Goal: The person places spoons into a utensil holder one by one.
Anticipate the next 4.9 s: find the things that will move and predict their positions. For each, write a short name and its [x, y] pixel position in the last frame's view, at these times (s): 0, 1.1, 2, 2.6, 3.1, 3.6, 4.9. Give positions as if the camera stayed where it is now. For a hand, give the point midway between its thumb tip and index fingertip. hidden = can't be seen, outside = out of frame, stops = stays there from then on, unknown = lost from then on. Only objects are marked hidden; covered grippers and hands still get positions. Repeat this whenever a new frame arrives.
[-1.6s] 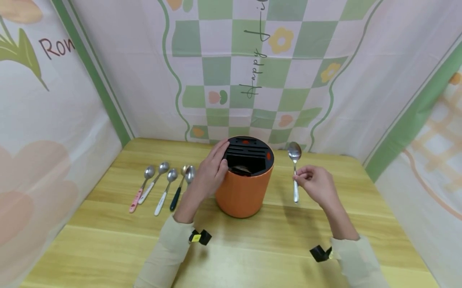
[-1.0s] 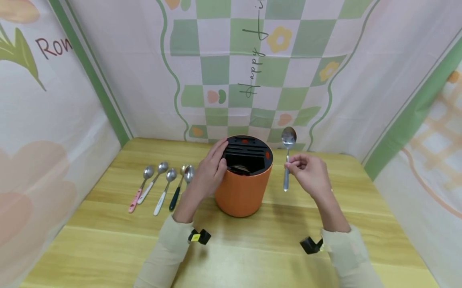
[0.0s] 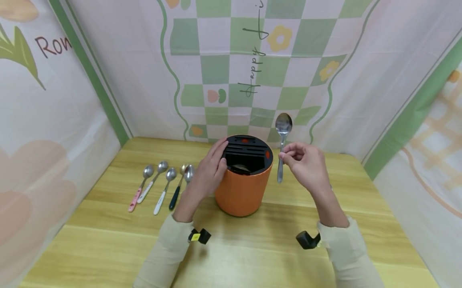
all-steel spoon: [282, 147] [272, 132] [248, 148] hidden hidden hidden hidden
right hand: [290, 155] [279, 140] [257, 153] [271, 154] [288, 157] [307, 166] [336, 195]

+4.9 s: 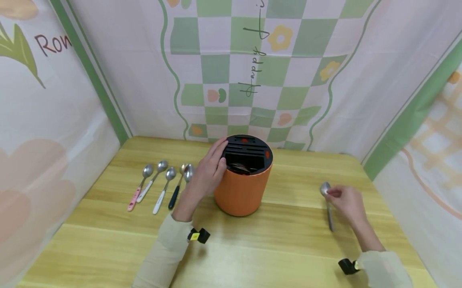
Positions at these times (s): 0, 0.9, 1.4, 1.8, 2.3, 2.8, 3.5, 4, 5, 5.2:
all-steel spoon: [328, 206] [330, 205] [329, 206] [327, 206] [328, 203] [328, 195] [327, 188] [320, 184] [306, 166] [302, 163]
right hand: [336, 195] [339, 208] [339, 210] [339, 209] [337, 204] [335, 196] [331, 188] [327, 180] [311, 164] [307, 161]

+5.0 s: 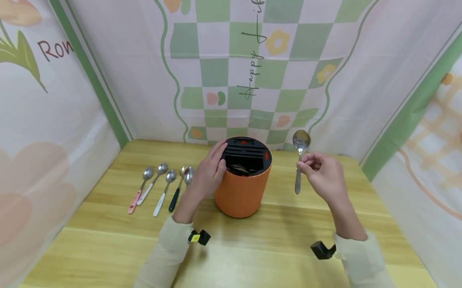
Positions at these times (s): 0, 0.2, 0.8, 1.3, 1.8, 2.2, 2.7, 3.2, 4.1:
all-steel spoon: [300, 162] [296, 159] [288, 150] [283, 143] [277, 136] [271, 135] [256, 150] [252, 158] hidden
right hand: [309, 165] [305, 162] [297, 154] [292, 147] [286, 140] [280, 140] [265, 151] [260, 158] [274, 151]

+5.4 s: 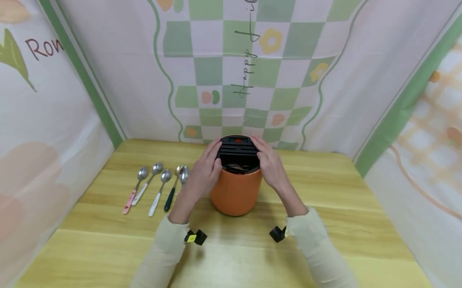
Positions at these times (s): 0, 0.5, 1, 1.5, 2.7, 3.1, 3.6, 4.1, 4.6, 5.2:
large spoon with black patterned handle: [183, 182] [183, 182] [183, 182] [183, 182] [182, 194] [184, 194] [184, 191] [184, 188] [183, 180] [185, 172]
left hand: [231, 149] [230, 149] [214, 158] [191, 189] [192, 204] [193, 206] [194, 206] [194, 199] [198, 193] [202, 186]

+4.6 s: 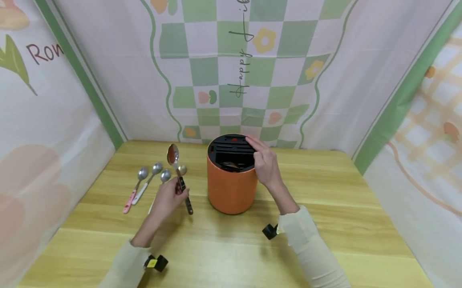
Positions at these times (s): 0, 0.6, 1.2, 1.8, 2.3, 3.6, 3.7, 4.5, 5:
large spoon with black patterned handle: [180, 179] [182, 171] [182, 154] [193, 130] [208, 128] [219, 151] [220, 153] [239, 162] [239, 162]
left hand: [196, 191] [200, 184] [202, 167] [211, 150] [222, 145] [231, 158] [231, 158] [220, 154] [204, 162]

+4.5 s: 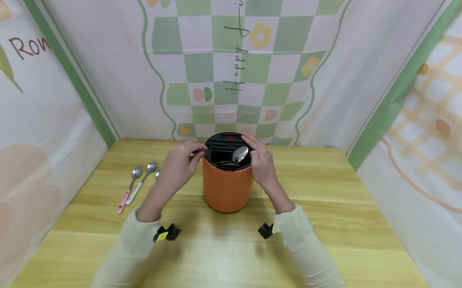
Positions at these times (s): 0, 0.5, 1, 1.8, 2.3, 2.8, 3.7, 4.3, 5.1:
gold spoon with dark green handle: [163, 196] [163, 196] [163, 196] [168, 185] [170, 185] [171, 184] [175, 172] [181, 161] [185, 142]
left hand: [216, 152] [200, 161] [187, 175] [177, 190] [176, 191] [178, 192] [188, 181] [196, 172] [202, 155]

